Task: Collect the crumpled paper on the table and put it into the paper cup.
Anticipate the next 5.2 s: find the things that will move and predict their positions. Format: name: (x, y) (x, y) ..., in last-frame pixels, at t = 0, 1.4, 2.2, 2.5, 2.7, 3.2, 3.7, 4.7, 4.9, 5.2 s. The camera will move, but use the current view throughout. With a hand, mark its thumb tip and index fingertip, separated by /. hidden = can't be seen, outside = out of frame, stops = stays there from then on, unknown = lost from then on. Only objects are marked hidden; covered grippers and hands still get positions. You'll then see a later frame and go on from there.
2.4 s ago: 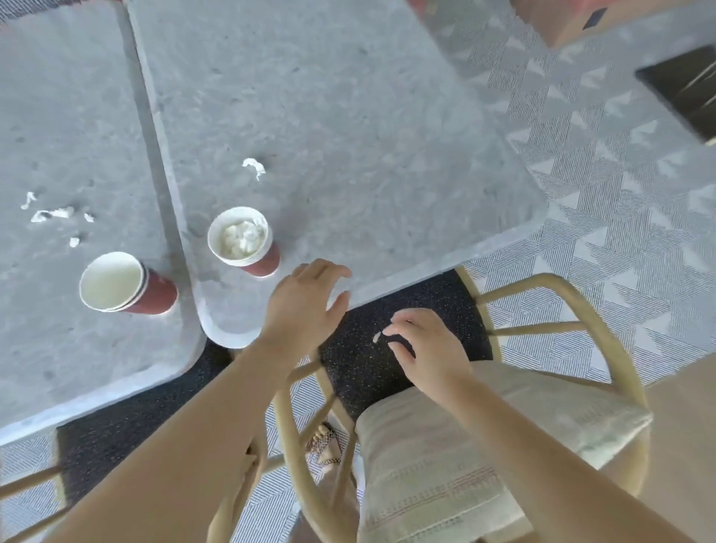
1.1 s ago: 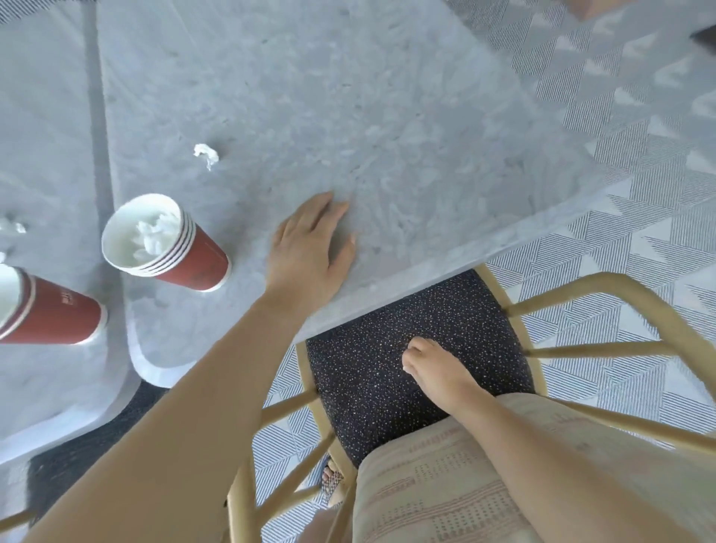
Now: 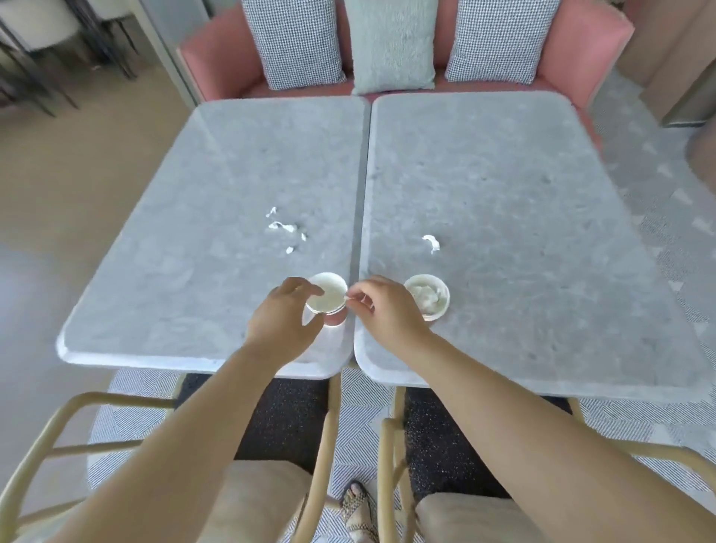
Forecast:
long crumpled white paper: (283, 226) (291, 228) (284, 216) (303, 235) (316, 240) (312, 266) hidden hidden hidden hidden
small twisted paper scrap: (271, 212) (271, 212) (271, 212) (271, 212) (271, 212) (271, 212) (271, 212) (293, 240) (299, 247) hidden
curved white paper scrap: (432, 242) (432, 242) (432, 242) (432, 242) (434, 240) (369, 251) hidden hidden hidden hidden
left hand: (320, 311)/(320, 291) (295, 247)/(290, 222) (279, 212)/(279, 212) (294, 230)/(301, 229) (308, 237)/(316, 236) (318, 267)/(320, 263) (306, 265)/(311, 252) (287, 241)/(295, 242) (311, 253)/(319, 250) (325, 283)/(334, 282)
right hand: (348, 298)/(349, 295) (303, 238)/(303, 230) (338, 228)/(335, 231) (398, 225)/(396, 225) (425, 239)/(421, 240) (363, 242)/(358, 241) (327, 263)/(324, 260) (331, 268)/(328, 242) (339, 269)/(336, 251) (360, 265)/(359, 253)

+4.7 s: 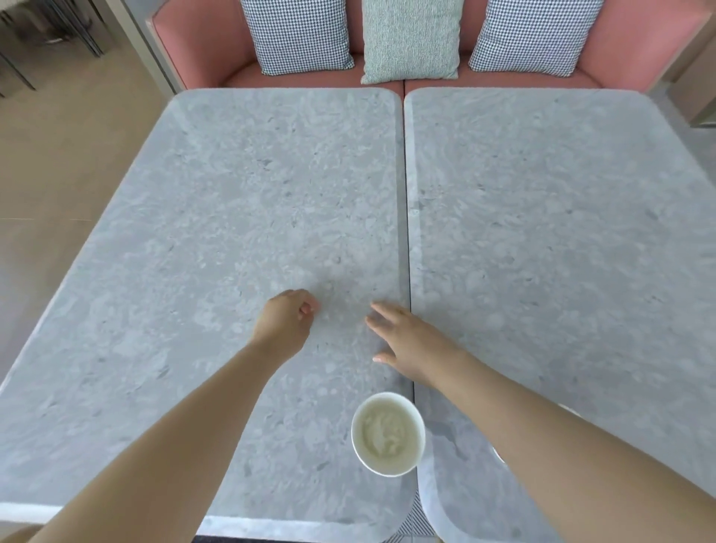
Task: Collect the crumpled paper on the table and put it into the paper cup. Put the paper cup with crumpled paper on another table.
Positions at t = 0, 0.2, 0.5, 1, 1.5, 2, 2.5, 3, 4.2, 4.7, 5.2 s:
stack of red paper cups: (388, 434) (388, 434) (388, 434) (392, 428) (425, 440) (474, 474) outside hidden hidden hidden hidden
stack of red paper cups filled with tissue: (541, 442) (541, 442) (541, 442) (541, 442) (541, 476) (544, 470) outside hidden hidden hidden hidden
small twisted paper scrap: (328, 338) (343, 356) hidden hidden hidden hidden hidden hidden hidden hidden hidden
left hand: (306, 307)/(316, 306) (355, 352)/(370, 352) (392, 428)/(406, 426) (420, 479)/(407, 453) (422, 463)/(441, 432) (476, 499)/(500, 460) outside unknown
right hand: (372, 350)/(364, 308) (386, 355)/(377, 322) (432, 370)/(423, 343) (522, 454)/(502, 418) (540, 495)/(530, 450) (585, 509)/(555, 468) outside unknown

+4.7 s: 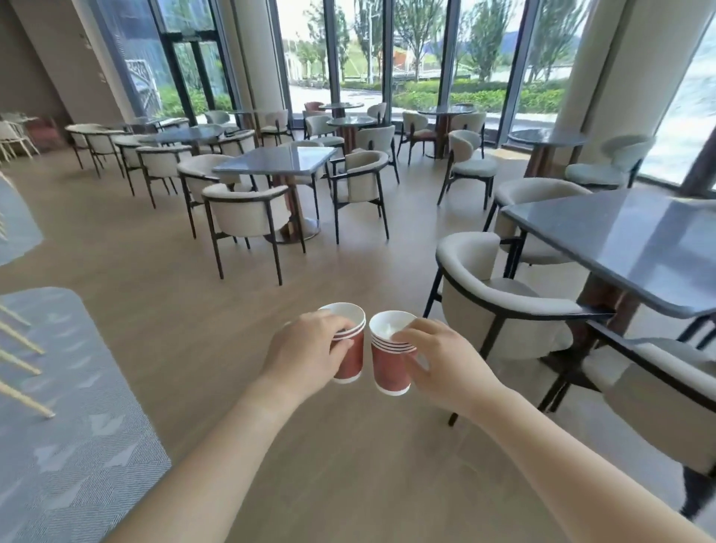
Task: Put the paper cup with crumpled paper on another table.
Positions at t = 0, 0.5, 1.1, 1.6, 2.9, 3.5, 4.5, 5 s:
stack of red paper cups: (348, 339) (515, 346) outside hidden hidden hidden hidden hidden
stack of red paper cups filled with tissue: (392, 352) (554, 370) outside hidden hidden hidden hidden hidden
left hand: (348, 336)/(349, 333) (517, 353)/(527, 350) outside unknown
right hand: (411, 353)/(390, 336) (573, 388)/(558, 372) outside unknown

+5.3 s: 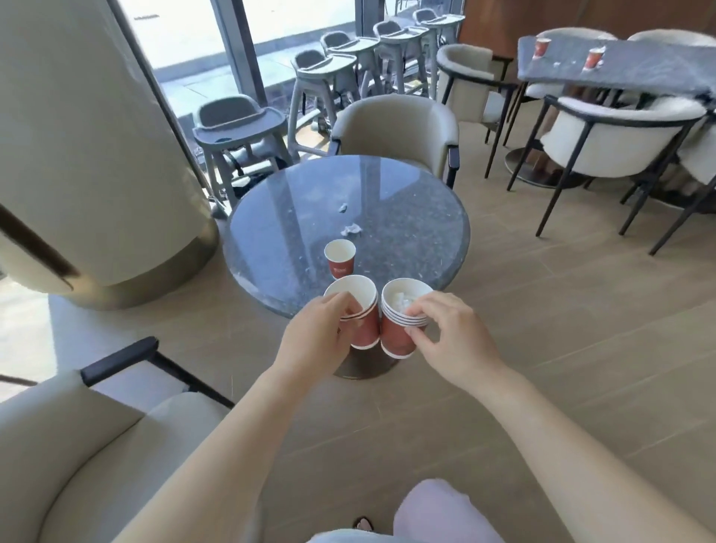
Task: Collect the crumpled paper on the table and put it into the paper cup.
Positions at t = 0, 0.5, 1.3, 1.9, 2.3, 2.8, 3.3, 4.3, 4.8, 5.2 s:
stack of red paper cups: (358, 310) (346, 219) (361, 236) (366, 228) stops
stack of red paper cups filled with tissue: (402, 317) (379, 219) (381, 215) (391, 213) (384, 219) stops
large crumpled white paper: (351, 230) (351, 230) (351, 230) (351, 230) (351, 230) (351, 230) (351, 230) (356, 218) (357, 224) (362, 205)
left hand: (351, 319)/(352, 316) (348, 231)/(348, 227) (360, 242)/(360, 239) (372, 234)/(369, 228) (352, 213)/(350, 212) (338, 210)/(340, 209) (329, 211)/(333, 212) (347, 214)/(351, 214) (352, 222)/(359, 223) (365, 205)/(370, 202)
right hand: (413, 329)/(409, 316) (388, 226)/(383, 219) (388, 219)/(386, 218) (399, 214)/(396, 216) (388, 222)/(386, 222) (371, 198)/(370, 197) (355, 208)/(357, 207) (364, 207)/(365, 206) (388, 198)/(387, 198) (390, 203)/(386, 204)

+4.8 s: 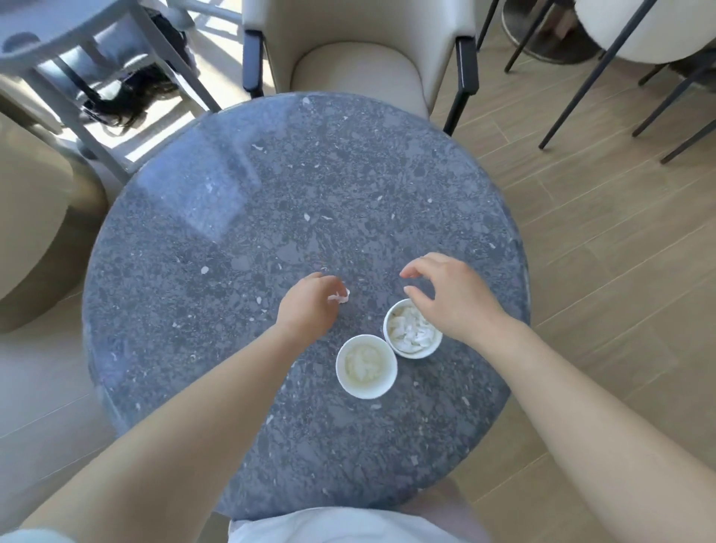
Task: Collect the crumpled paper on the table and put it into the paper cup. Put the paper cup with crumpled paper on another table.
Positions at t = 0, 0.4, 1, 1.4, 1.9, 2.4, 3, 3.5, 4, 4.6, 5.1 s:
stack of red paper cups: (366, 366) (366, 366) (366, 366) (363, 344) (416, 332) (546, 446) (689, 483) outside outside outside outside
stack of red paper cups filled with tissue: (412, 329) (412, 329) (409, 330) (404, 321) (460, 339) (600, 468) outside outside outside outside outside
single red paper cup: hidden hidden hidden hidden (407, 368) (513, 466) (656, 508) outside outside outside outside
large crumpled white paper: (340, 297) (367, 339) (377, 378) hidden hidden hidden hidden hidden hidden hidden hidden
left hand: (331, 297)/(344, 294) (370, 335)/(381, 331) (375, 370)/(383, 359) (377, 368)/(380, 346) (407, 354)/(431, 327) (522, 429)/(583, 419) (661, 469)/(712, 460) outside outside outside outside
right hand: (407, 283)/(402, 273) (422, 323)/(411, 317) (429, 351)/(414, 339) (421, 348)/(407, 343) (476, 365)/(469, 352) (626, 518)/(628, 480) outside outside outside outside outside

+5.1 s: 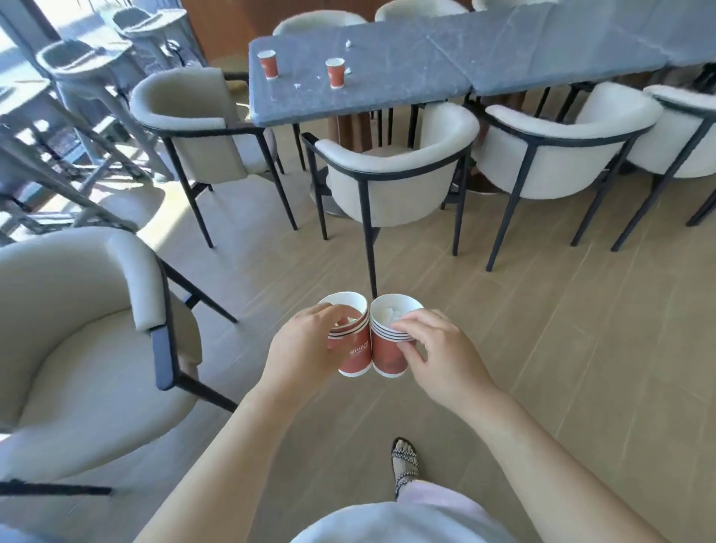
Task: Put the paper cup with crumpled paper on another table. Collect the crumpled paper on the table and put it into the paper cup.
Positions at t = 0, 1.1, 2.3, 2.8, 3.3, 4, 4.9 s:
stack of red paper cups: (349, 331) (241, 150) (274, 79) (285, 88) (283, 90) (283, 90) hidden
stack of red paper cups filled with tissue: (393, 334) (266, 141) (292, 79) (301, 87) (300, 88) (300, 88) hidden
single red paper cup: (356, 359) (238, 132) (267, 61) hidden hidden hidden hidden
twisted white paper strip: hidden (333, 70) (333, 70) (333, 70) (333, 70) (333, 70) (342, 51)
left hand: (350, 334)/(359, 317) (229, 126)/(234, 119) (263, 59)/(264, 57) (273, 69)/(276, 69) (290, 40)/(293, 40) (322, 62)/(325, 63) (328, 58)/(331, 52)
right hand: (405, 340)/(390, 327) (264, 125)/(253, 116) (285, 61)/(282, 58) (286, 70)/(286, 70) (299, 42)/(301, 41) (338, 69)/(340, 67) (343, 51)/(344, 53)

